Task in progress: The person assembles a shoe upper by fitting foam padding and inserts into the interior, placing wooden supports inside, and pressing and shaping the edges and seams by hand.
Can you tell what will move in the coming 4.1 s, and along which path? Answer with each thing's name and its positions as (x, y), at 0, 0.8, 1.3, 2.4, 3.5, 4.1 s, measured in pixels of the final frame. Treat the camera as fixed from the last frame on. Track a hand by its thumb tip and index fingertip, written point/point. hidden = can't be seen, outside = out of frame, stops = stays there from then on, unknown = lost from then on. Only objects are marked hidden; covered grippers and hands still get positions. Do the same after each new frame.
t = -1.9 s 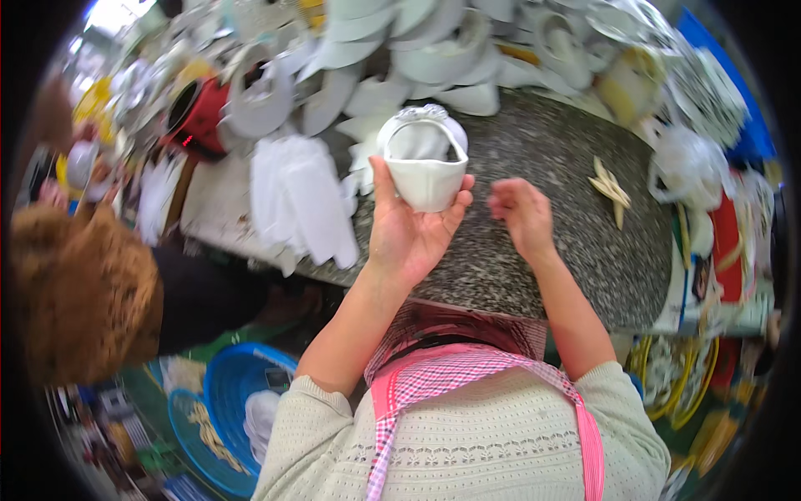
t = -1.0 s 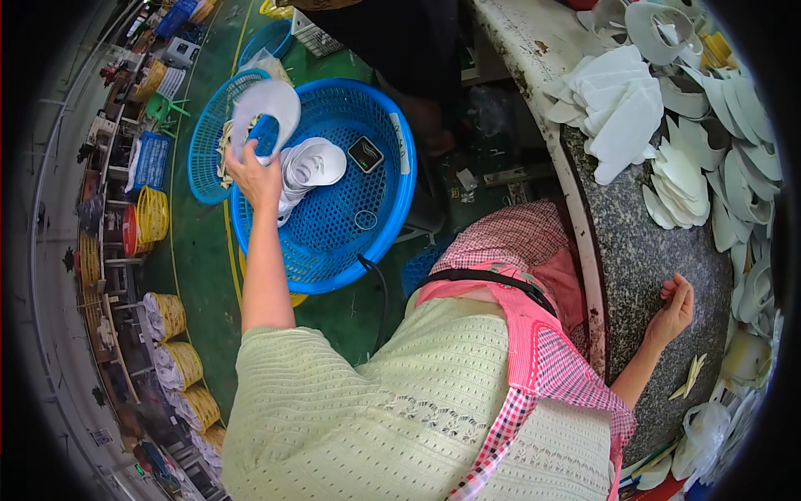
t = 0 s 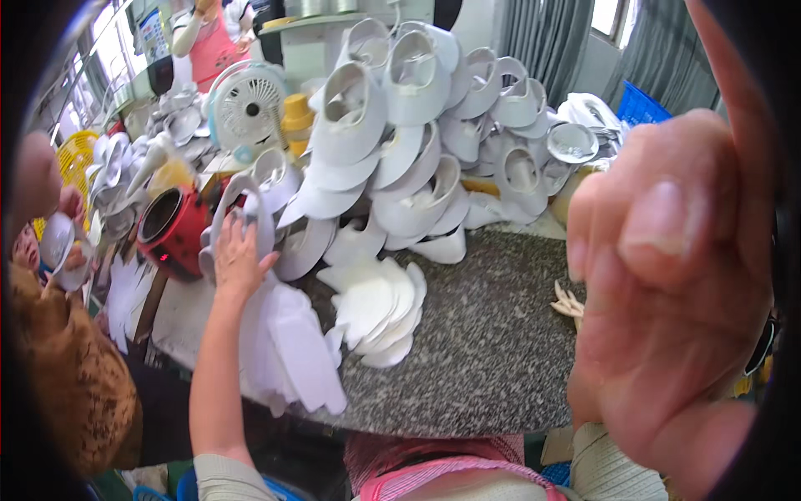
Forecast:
white shoe upper with rhinestones: (242, 219) (409, 285) (482, 341) (484, 334) (465, 322) (465, 322)
crescent-shaped white foam pad: hidden hidden hidden (377, 299) (369, 290) (477, 346)
left hand: (269, 255)/(254, 228) (458, 331)/(418, 314) (446, 366)/(467, 343) (455, 372)/(464, 363) (342, 299)/(343, 300) (446, 373)/(445, 356)
right hand: (643, 229)/(642, 71) (658, 326)/(689, 162) (485, 322)/(489, 289) (491, 363)/(493, 358) (377, 356)/(366, 324) (508, 329)/(503, 337)

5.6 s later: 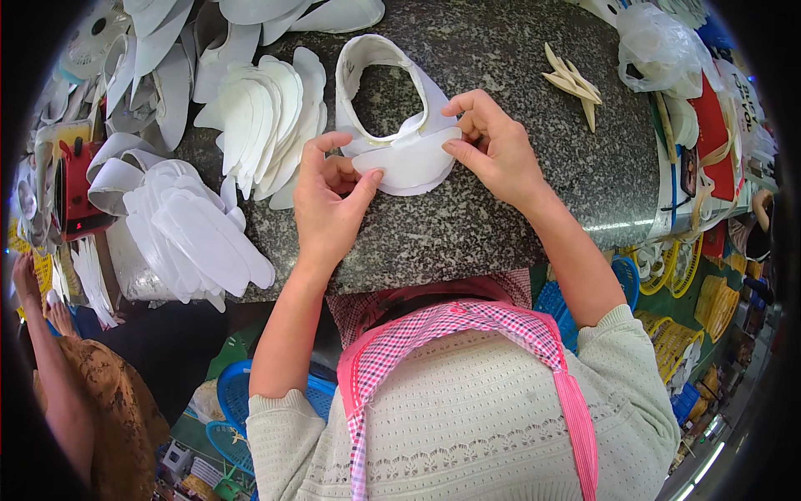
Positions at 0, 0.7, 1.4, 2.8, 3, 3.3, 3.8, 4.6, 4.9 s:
white shoe upper with rhinestones: (393, 113) (396, 105) (401, 110) (450, 129) (414, 128) (394, 122) (464, 128) (414, 140) (404, 161)
left hand: (378, 172)/(350, 142) (386, 170)/(381, 133) (425, 176)/(413, 145) (388, 239)/(378, 199) (396, 244)/(393, 221) (398, 247)/(396, 229) (393, 244)/(388, 221) (276, 228)/(263, 213) (184, 211)/(167, 193)
right hand: (448, 144)/(449, 114) (460, 138)/(452, 118) (446, 109)/(426, 82) (485, 148)/(498, 136) (443, 140)/(461, 140) (422, 128)/(448, 138) (529, 133)/(537, 141) (424, 183)/(469, 162) (420, 197)/(438, 135)

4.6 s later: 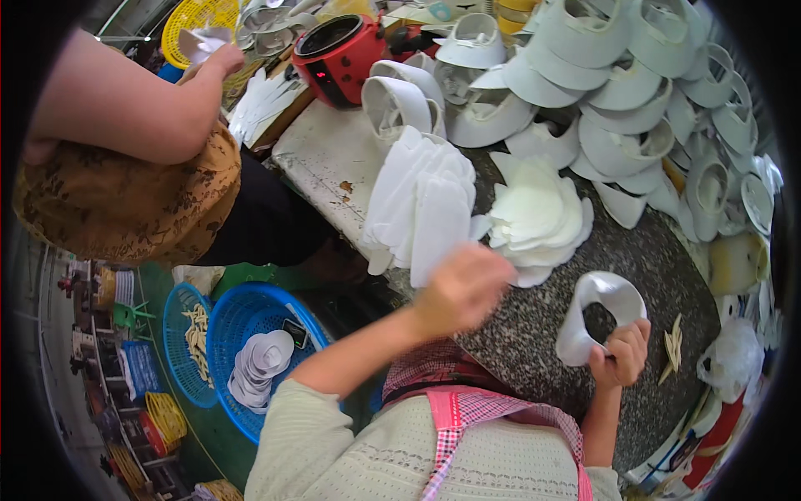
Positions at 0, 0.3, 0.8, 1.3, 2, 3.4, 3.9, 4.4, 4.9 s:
long white insert strip: (438, 228) (438, 228) (434, 244) (313, 27) (338, 50) (331, 42) (339, 37) (336, 32) (288, 47)
left hand: (495, 283)/(508, 272) (439, 194)/(445, 171) (408, 304)/(404, 302) (301, 20)/(300, 18) (329, 50)/(333, 47) (319, 27)/(317, 24) (325, 29)/(323, 32) (313, 22)/(315, 26) (229, 48)/(236, 43)
right hand: (590, 343)/(610, 350) (592, 351)/(620, 330) (468, 261)/(454, 232) (538, 263)/(525, 233) (567, 245)/(558, 216) (563, 240)/(553, 212) (569, 263)/(562, 235) (575, 302)/(570, 275) (550, 362)/(563, 332)

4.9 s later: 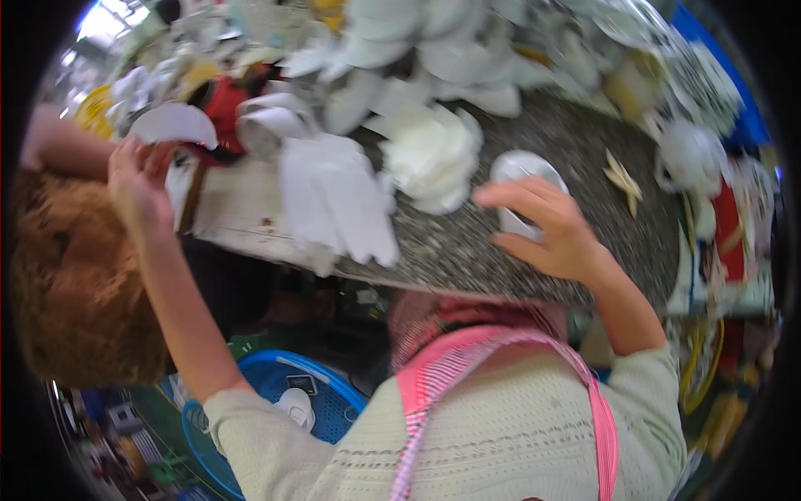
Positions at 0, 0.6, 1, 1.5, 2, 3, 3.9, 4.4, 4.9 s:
white shoe upper with rhinestones: (526, 188) (526, 188) (526, 188) (524, 191) (550, 257) (559, 243) (534, 140) (531, 181) (499, 159)
long white insert strip: (173, 125) (572, 262) (634, 225) (621, 211) (615, 224) stops
left hand: (130, 142)/(134, 137) (550, 230)/(550, 235) (485, 183)/(465, 163) (504, 226)/(516, 186) (533, 310)/(544, 275) (516, 289)/(540, 241) (474, 180)/(495, 139) (518, 178)/(518, 178) (533, 180)/(531, 174)
right hand: (500, 239)/(485, 201) (564, 298)/(563, 293) (637, 243)/(631, 233) (614, 235)/(620, 231) (585, 296)/(586, 241) (576, 241)/(595, 245) (567, 171)/(574, 145) (561, 166)/(540, 154) (540, 185)/(540, 193)

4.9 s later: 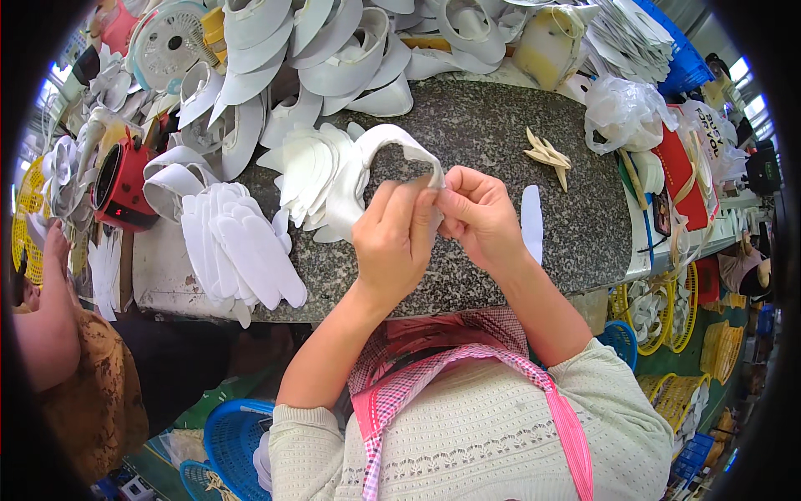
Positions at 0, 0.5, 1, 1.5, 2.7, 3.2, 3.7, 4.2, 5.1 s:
white shoe upper with rhinestones: (382, 175) (382, 181) (377, 205) (409, 215) (436, 195) (465, 197) (427, 176) (446, 193) (449, 200)
left hand: (425, 190)/(422, 184) (401, 200)/(400, 195) (395, 212)/(374, 224) (401, 220)/(396, 232) (425, 209)/(400, 190) (432, 204)/(426, 194) (357, 149)/(379, 149) (436, 213)/(435, 175) (440, 244)/(443, 190)
right hand: (436, 194)/(440, 201) (438, 183)/(433, 195) (454, 170)/(448, 183) (440, 194)/(448, 207) (438, 178)/(432, 177) (443, 193)/(450, 195) (476, 150)/(462, 157) (471, 199)/(471, 192) (478, 244)/(461, 201)

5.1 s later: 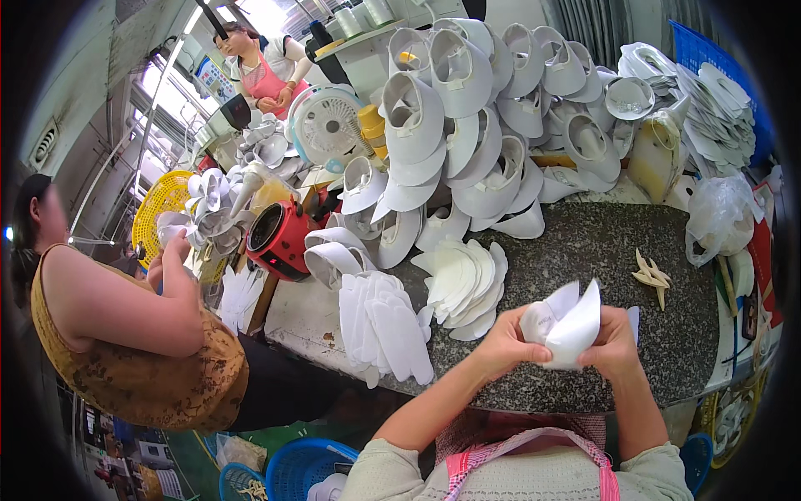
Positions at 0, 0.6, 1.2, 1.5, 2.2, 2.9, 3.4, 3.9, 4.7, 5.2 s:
white shoe upper with rhinestones: (562, 324) (549, 314) (502, 387) (495, 374) (510, 339) (568, 337) (560, 338) (517, 339) (515, 336) (502, 366)
long white insert strip: (632, 326) (632, 326) (632, 326) (632, 326) (642, 342) (639, 336) (625, 315) (636, 326) (599, 339) hidden
left hand: (547, 360)/(559, 315) (516, 355)/(529, 348) (506, 395)/(520, 382) (497, 371)/(510, 363) (496, 372)/(509, 373) (529, 382)/(532, 372) (515, 382)/(519, 371) (498, 376)/(516, 373) (503, 381)/(507, 374) (485, 389)/(491, 375)
right hand: (576, 362)/(571, 326) (552, 366)/(552, 355) (540, 399)/(542, 391) (598, 364)/(592, 353) (631, 386)/(629, 380) (670, 333)/(662, 337) (660, 342)/(653, 325) (643, 352)/(644, 344) (586, 374)/(596, 357) (529, 384)/(542, 370)

